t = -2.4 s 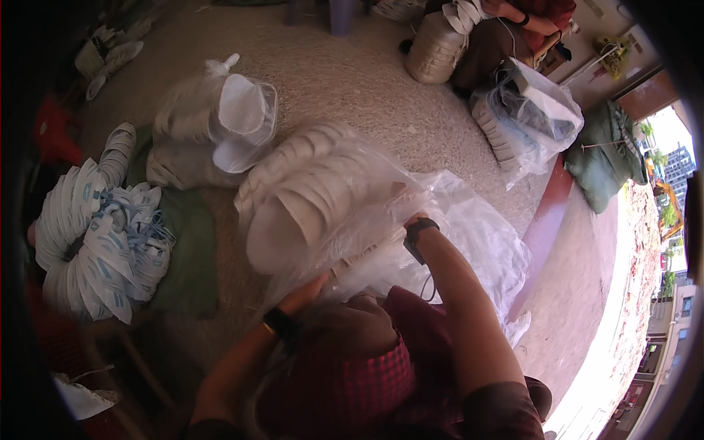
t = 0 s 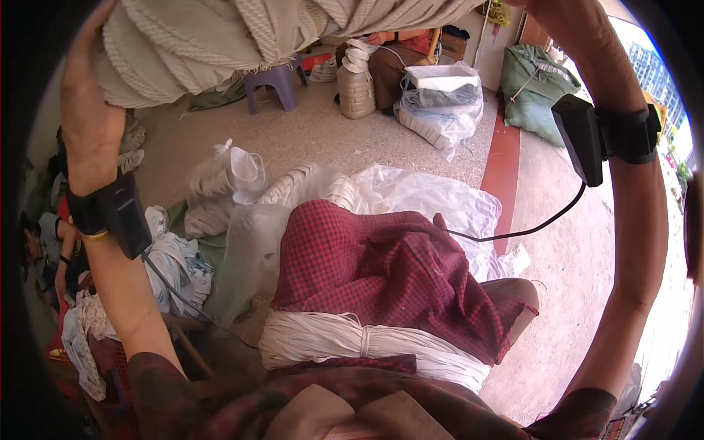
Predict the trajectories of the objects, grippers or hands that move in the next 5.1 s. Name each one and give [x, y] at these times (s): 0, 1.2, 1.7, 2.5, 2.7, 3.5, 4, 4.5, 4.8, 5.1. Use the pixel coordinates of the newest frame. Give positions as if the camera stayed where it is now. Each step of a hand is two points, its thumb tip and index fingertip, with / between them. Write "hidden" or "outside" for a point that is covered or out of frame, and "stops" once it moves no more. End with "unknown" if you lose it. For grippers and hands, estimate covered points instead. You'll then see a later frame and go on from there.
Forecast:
stack of beige shoe uppers: [231, 38] [374, 214] [378, 212] [374, 208] [372, 211] [374, 214] [371, 211] [375, 209] [374, 209] [376, 221]
second stack of beige shoe uppers: [396, 11] [393, 176] [396, 177] [395, 172] [396, 174] [394, 177] [395, 177] [399, 174] [396, 173] [393, 178]
right hand: outside [410, 196]/[414, 194] [403, 219]/[397, 215] [396, 213]/[393, 196] [402, 224]/[403, 215] [395, 228]/[396, 222] [393, 229]/[396, 220] [400, 220]/[400, 203] [395, 213]/[398, 196] [399, 220]/[400, 212]

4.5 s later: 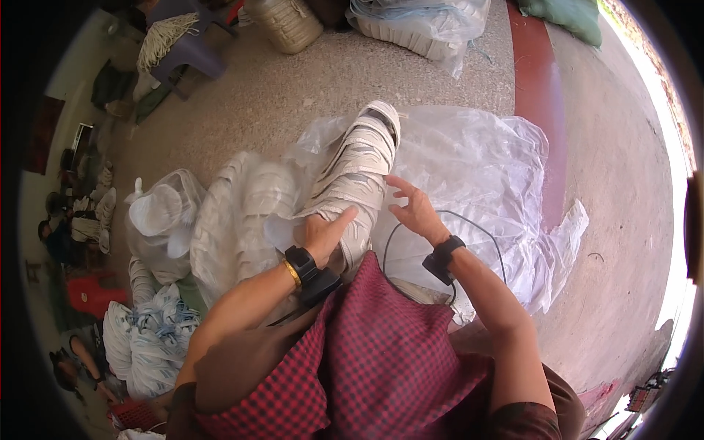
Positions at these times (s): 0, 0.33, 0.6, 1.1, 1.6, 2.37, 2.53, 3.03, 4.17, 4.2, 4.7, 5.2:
stack of beige shoe uppers: [347, 203] [346, 201] [348, 235] [295, 159] hidden outside hidden outside outside outside outside outside
left hand: [353, 209]/[344, 213] [347, 212]/[335, 215] [339, 234]/[339, 229] [231, 157]/[234, 156] unknown
right hand: [393, 208]/[389, 178] [382, 199]/[383, 166] [386, 226]/[391, 196] [555, 180]/[475, 74] unknown

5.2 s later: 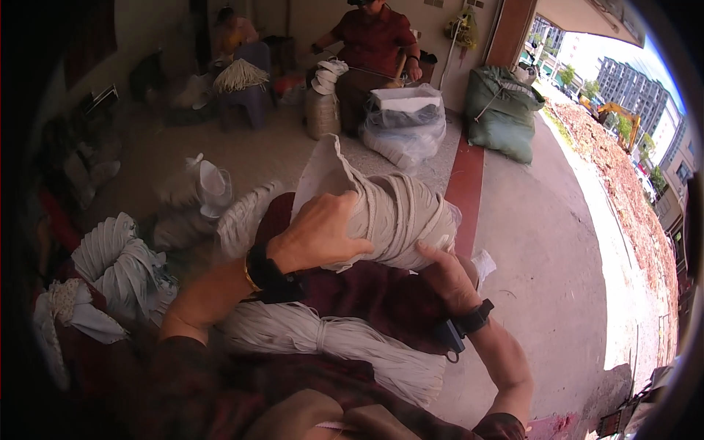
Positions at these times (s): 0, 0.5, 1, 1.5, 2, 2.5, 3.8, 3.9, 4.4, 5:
stack of beige shoe uppers: [380, 214] [374, 209] [435, 136] [359, 251] [364, 246] [367, 247] [365, 247] [368, 252] [370, 249] [367, 255]
left hand: [362, 248]/[349, 211] [373, 220]/[354, 190] [366, 77]/[383, 95] [356, 174]/[353, 189] [371, 182]/[369, 169] [372, 200]/[378, 170] [372, 198]/[363, 172] [371, 202]/[363, 174] [376, 175]/[389, 176] [363, 186]/[370, 182]
right hand: [421, 245]/[416, 221] [420, 237]/[412, 217] [528, 238]/[520, 118] [362, 197]/[368, 191] [424, 285]/[434, 272] [519, 253]/[514, 248] [390, 299]/[400, 291] [413, 274]/[420, 263] [393, 185]/[395, 170] [384, 188]/[384, 184]

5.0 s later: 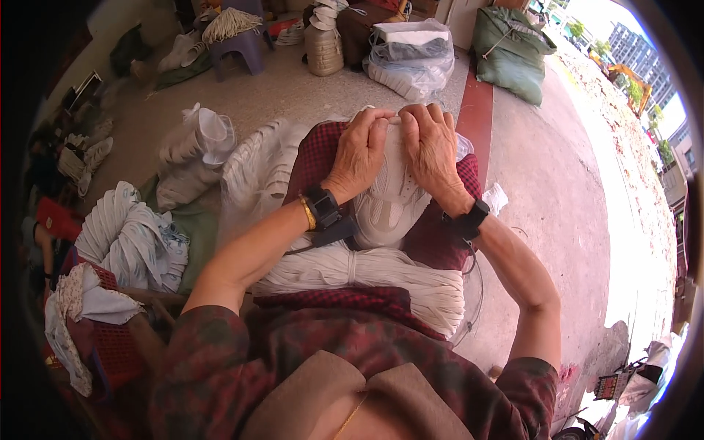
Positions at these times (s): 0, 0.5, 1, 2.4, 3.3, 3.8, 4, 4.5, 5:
flat white shoelace: hidden hidden hidden [476, 94] [414, 209] [399, 178] [402, 107] [449, 176] [451, 188]
left hand: [386, 109]/[391, 106] [371, 108]/[372, 99] [370, 206]/[368, 203] [288, 102]/[292, 145] [410, 208]/[403, 214] [387, 168]/[385, 168] [380, 126]/[388, 106] [398, 131]/[395, 115] [386, 129]/[394, 109]
right hand: [408, 112]/[406, 108] [447, 151]/[445, 149] [412, 244]/[415, 242] [671, 168]/[669, 173] [426, 200]/[419, 210] [413, 171]/[408, 178] [418, 119]/[427, 111] [412, 127]/[413, 111] [453, 145]/[443, 133]

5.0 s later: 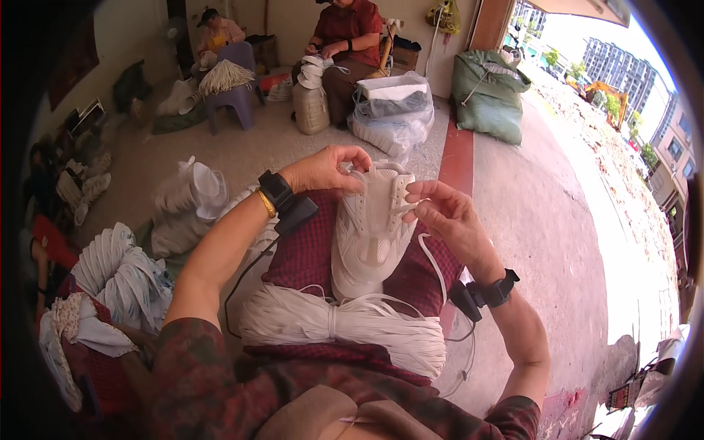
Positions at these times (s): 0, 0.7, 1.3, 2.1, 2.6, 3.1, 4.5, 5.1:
flat white shoelace: [424, 242] [416, 212] [396, 231] [383, 231] [382, 233] [385, 232] [379, 227] [334, 221]
left hand: [361, 191]/[369, 171] [408, 219]/[402, 209] [383, 237]/[377, 232] [368, 230]/[363, 222] [368, 235]/[362, 225] [369, 238]/[364, 224] [368, 236]/[367, 225] [261, 213]/[257, 212]
right hand: [421, 202]/[412, 191] [418, 215]/[413, 209] [396, 237]/[390, 241] [395, 228]/[399, 227] [395, 231]/[402, 230] [397, 232]/[405, 231] [393, 230]/[396, 228] [389, 234]/[389, 222]

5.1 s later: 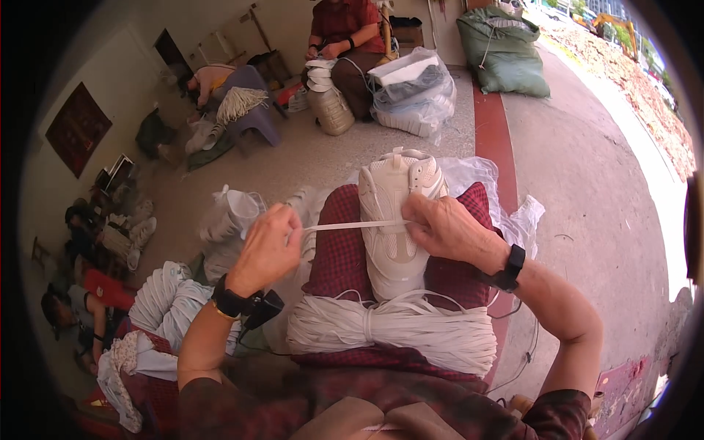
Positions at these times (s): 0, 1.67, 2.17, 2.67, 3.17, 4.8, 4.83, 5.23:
flat white shoelace: [357, 224] [389, 233] [404, 217] [323, 269] [393, 222] stops
left hand: [286, 231]/[283, 230] [122, 267]/[120, 260] unknown
right hand: [417, 227]/[414, 214] [660, 259]/[661, 265] unknown

